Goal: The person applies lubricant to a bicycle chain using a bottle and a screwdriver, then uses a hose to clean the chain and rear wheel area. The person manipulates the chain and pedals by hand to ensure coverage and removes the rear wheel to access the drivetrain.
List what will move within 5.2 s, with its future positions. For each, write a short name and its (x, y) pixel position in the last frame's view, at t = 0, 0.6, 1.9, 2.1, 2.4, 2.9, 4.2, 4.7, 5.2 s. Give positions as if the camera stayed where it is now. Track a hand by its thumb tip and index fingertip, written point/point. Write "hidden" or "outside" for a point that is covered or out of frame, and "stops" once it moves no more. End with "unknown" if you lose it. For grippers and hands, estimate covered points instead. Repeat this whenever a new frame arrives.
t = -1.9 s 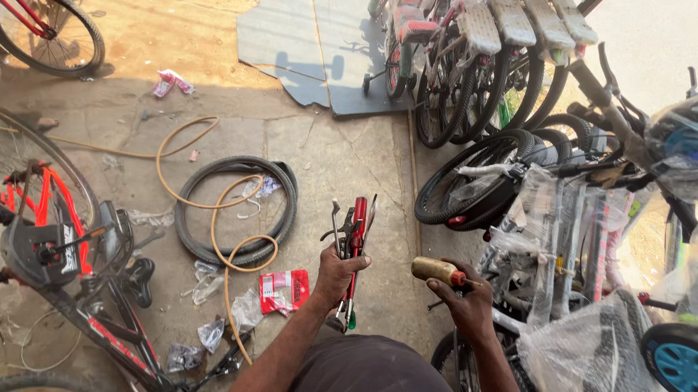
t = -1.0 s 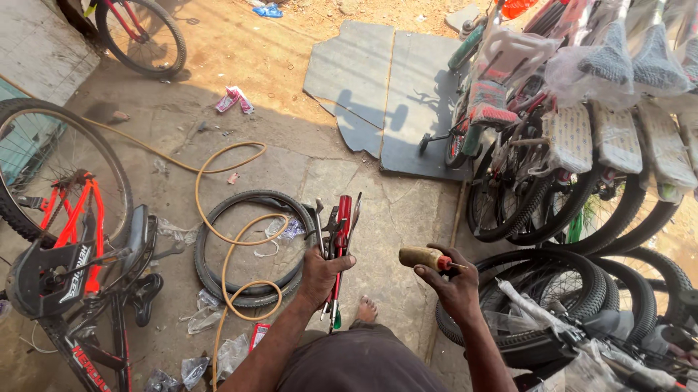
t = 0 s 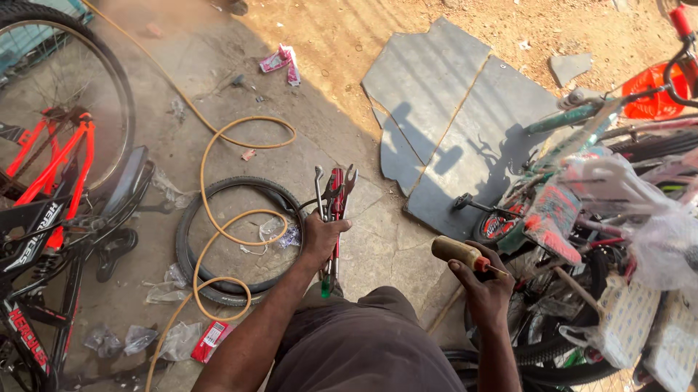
bunch of hand tools (spanners, pliers, screwdriver): (333, 212) (228, 242) (177, 180) (165, 156) stops
oil bottle with red nozzle: (459, 253) (428, 51) outside outside outside outside outside outside outside
left hand: (349, 224)/(340, 222) (239, 194)/(235, 200) (135, 97)/(133, 100) (214, 18)/(192, 9) outside outside outside outside outside
right hand: (452, 263)/(467, 243) (427, 60)/(431, 46) outside outside outside outside outside outside outside

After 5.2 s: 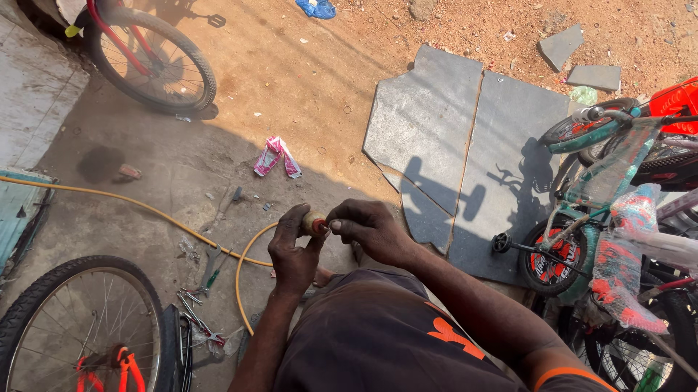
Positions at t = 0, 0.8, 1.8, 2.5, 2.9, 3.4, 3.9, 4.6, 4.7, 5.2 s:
oil bottle with red nozzle: (313, 224) (317, 192) (303, 154) (162, 149) (95, 208) (29, 220) (36, 226) (2, 203) (1, 200) outside
left hand: (327, 228)/(308, 206) (334, 198)/(309, 179) (325, 155)/(302, 145) (187, 148)/(153, 144) (124, 195)/(86, 207) (36, 199)/(17, 218) (34, 202)/(27, 230) (1, 179)/outside outside outside
right hand: (334, 226)/(329, 224) (355, 181)/(351, 184) (346, 130)/(342, 134) (170, 157)/(133, 138) (103, 212)/(67, 211) (8, 163)/(3, 169) (8, 192)/(9, 200) outside outside outside

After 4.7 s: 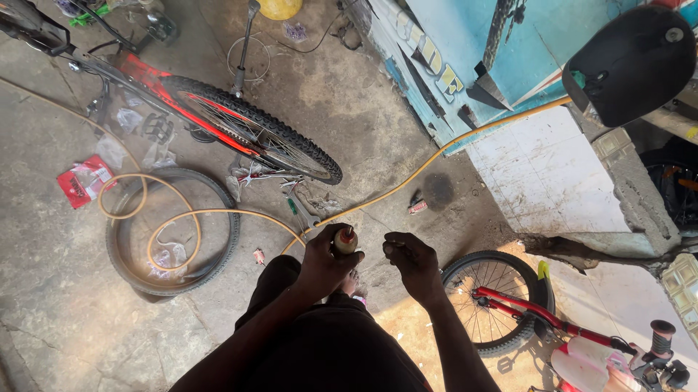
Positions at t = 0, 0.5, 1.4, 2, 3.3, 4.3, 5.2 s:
oil bottle with red nozzle: (345, 241) (354, 183) (294, 54) (316, 96) outside outside outside
thin black cable housing: (322, 38) (322, 38) (322, 38) (324, 45) outside outside outside
left hand: (361, 255)/(349, 233) (371, 194)/(357, 173) (310, 50)/(295, 49) (329, 87)/(316, 93) outside outside outside
right hand: (389, 249)/(387, 238) (409, 215)/(408, 206) (371, 31)/(370, 40) outside/(381, 18) outside outside outside

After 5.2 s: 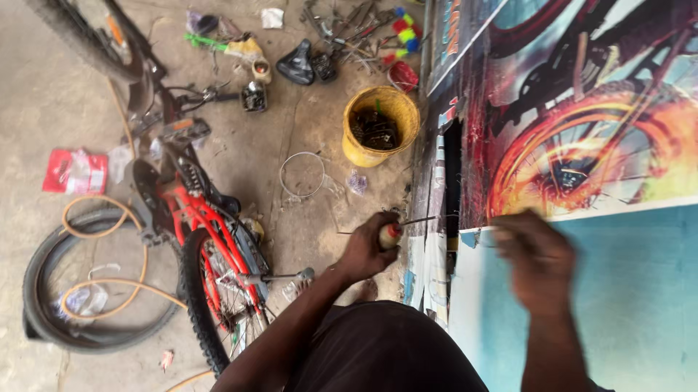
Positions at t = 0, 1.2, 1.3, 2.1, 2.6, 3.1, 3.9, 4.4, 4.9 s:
oil bottle with red nozzle: (389, 234) (399, 237) (399, 238) (400, 238) (388, 231) (385, 234) (386, 234) (373, 230) (376, 242)
thin black cable housing: (420, 220) (423, 239) (423, 240) (420, 241) (414, 241) (416, 240) (413, 238) (403, 231) (384, 246)
left hand: (396, 248)/(395, 221) (410, 243)/(408, 219) (410, 244)/(408, 220) (404, 245)/(406, 221) (387, 237)/(391, 218) (383, 234)/(385, 221) (380, 234)/(386, 221) (373, 225)/(370, 220) (366, 247)/(380, 230)
right hand: (499, 231)/(495, 224) (438, 243)/(435, 242) (439, 243)/(435, 242) (435, 242)/(434, 241) (447, 237)/(434, 229) (431, 243)/(432, 238) (428, 244)/(428, 244) (428, 246)/(423, 242) (415, 252)/(416, 252)

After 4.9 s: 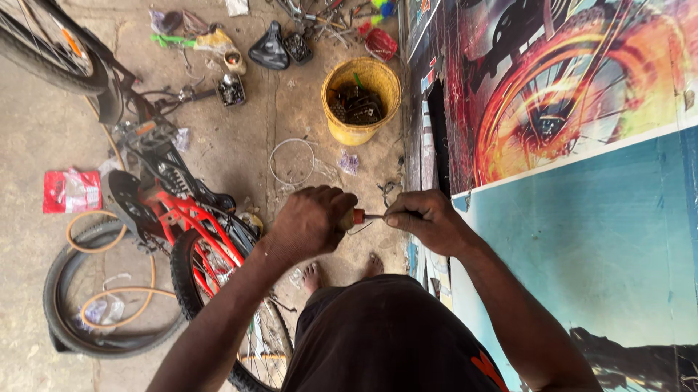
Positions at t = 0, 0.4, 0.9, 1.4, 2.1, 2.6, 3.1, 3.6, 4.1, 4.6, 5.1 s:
oil bottle with red nozzle: (347, 218) (342, 215) (322, 224) (255, 214) (249, 325) (369, 278) (336, 354) outside (227, 348) (222, 335) (221, 332)
thin black cable housing: (373, 221) (379, 214) (371, 221) (401, 232) (347, 288) stops
left hand: (338, 224)/(349, 205) (337, 216)/(344, 207) (318, 219)/(323, 212) (255, 219)/(255, 202) (277, 321)/(258, 304) (382, 278)/(362, 238) (346, 369)/(361, 331) outside/(164, 386) outside/(170, 381) (197, 318)/(197, 308) (204, 273)/(193, 271)
right hand: (390, 222)/(392, 222) (383, 223)/(386, 222) (359, 230)/(362, 229) (419, 213)/(419, 211) (390, 244)/(385, 234) (359, 288)/(356, 273) (331, 372)/(334, 359) outside (217, 357)/(232, 340) (216, 341)/(232, 327) (211, 336)/(230, 331)

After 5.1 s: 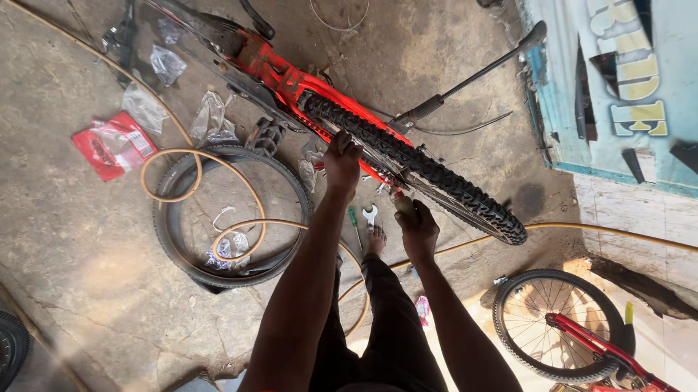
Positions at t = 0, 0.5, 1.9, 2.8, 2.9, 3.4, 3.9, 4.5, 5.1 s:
oil bottle with red nozzle: (405, 206) (416, 210) (416, 214) (419, 216) (415, 210) (413, 209) (415, 208) stops
rear wheel of the orange-and-black bicycle: (409, 169) (417, 171) (433, 172) (422, 170) (423, 169) (417, 170) (414, 170) (426, 170) (431, 173)
black bicycle pedal and crank: (265, 136) (265, 136) (280, 138) (278, 138) (276, 139) (279, 166) (225, 156) (142, 100) (346, 67)
left hand: (359, 149)/(347, 150) (351, 138)/(346, 131) (417, 174)/(393, 157) (431, 180)/(421, 170) (393, 161)/(387, 159) (364, 193)/(354, 197) (391, 198)/(388, 196) (369, 144)/(361, 146) (414, 180)/(407, 178)
right hand: (397, 213)/(412, 201) (408, 214)/(423, 205) (409, 219)/(424, 209) (409, 216)/(423, 210) (408, 216)/(424, 208) (405, 212)/(420, 204) (407, 211)/(422, 204) stops

